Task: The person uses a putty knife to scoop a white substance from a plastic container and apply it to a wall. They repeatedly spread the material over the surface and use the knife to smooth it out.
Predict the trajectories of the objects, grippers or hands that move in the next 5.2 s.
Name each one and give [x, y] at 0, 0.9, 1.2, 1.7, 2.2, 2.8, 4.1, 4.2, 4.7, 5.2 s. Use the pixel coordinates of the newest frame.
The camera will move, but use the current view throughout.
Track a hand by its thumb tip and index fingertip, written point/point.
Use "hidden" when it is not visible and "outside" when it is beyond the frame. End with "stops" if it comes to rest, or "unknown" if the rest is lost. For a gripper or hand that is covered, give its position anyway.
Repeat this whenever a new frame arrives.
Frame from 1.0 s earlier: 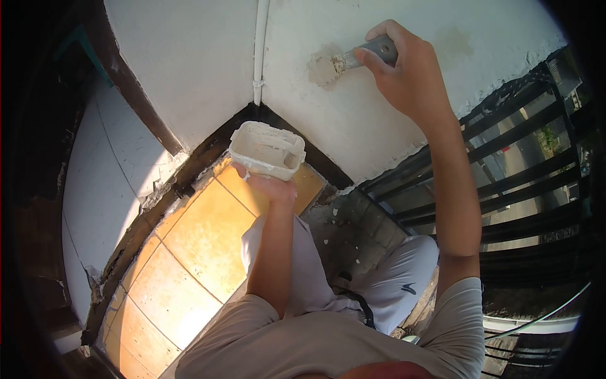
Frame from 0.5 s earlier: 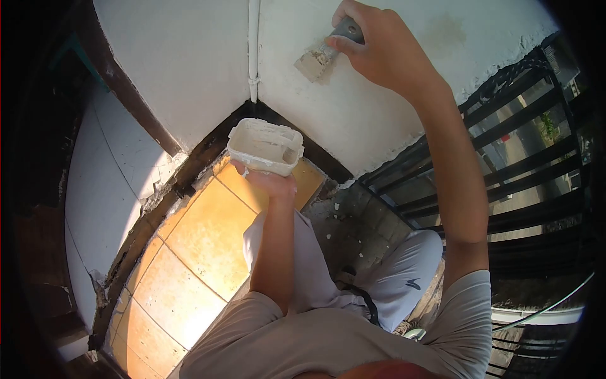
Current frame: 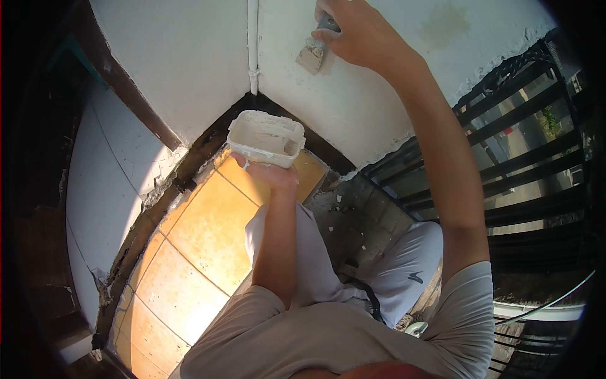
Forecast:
white plastic putty container: [266, 138] [265, 139] [263, 140] [262, 140] [259, 140] [260, 139] [269, 151] [261, 161] [256, 170] [260, 163]
putty knife with gray handle: [320, 39] [324, 47] [337, 30] [345, 21] [341, 17] [315, 24] [330, 35] [347, 9] [338, 37] [321, 22]
left hand: [228, 155]/[240, 121] [228, 156]/[240, 121] [227, 159]/[240, 124] [226, 159]/[238, 125] [223, 160]/[234, 126] [224, 159]/[235, 124] [237, 160]/[252, 132] [233, 168]/[247, 140] [224, 182]/[235, 151] [228, 173]/[239, 146]
right hand: [320, 26]/[324, 14] [332, 33]/[336, 20] outside outside outside outside [333, 22]/[339, 13] outside [346, 20]/[349, 14] outside

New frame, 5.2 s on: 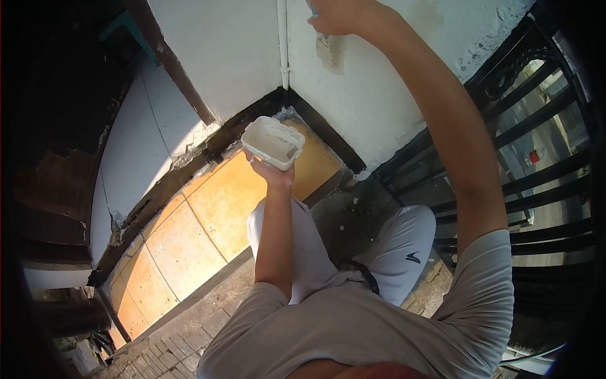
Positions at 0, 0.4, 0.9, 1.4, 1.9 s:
white plastic putty container: [273, 142] [276, 144] [262, 146] [252, 151] [246, 155]
putty knife with gray handle: [321, 28] [317, 18] [325, 20] outside outside
left hand: [245, 145]/[258, 125] [248, 146]/[263, 126] [234, 150]/[249, 128] [223, 159]/[237, 135] [218, 164]/[232, 139]
right hand: [328, 9]/[325, 4] [324, 1]/outside [334, 7]/outside outside outside

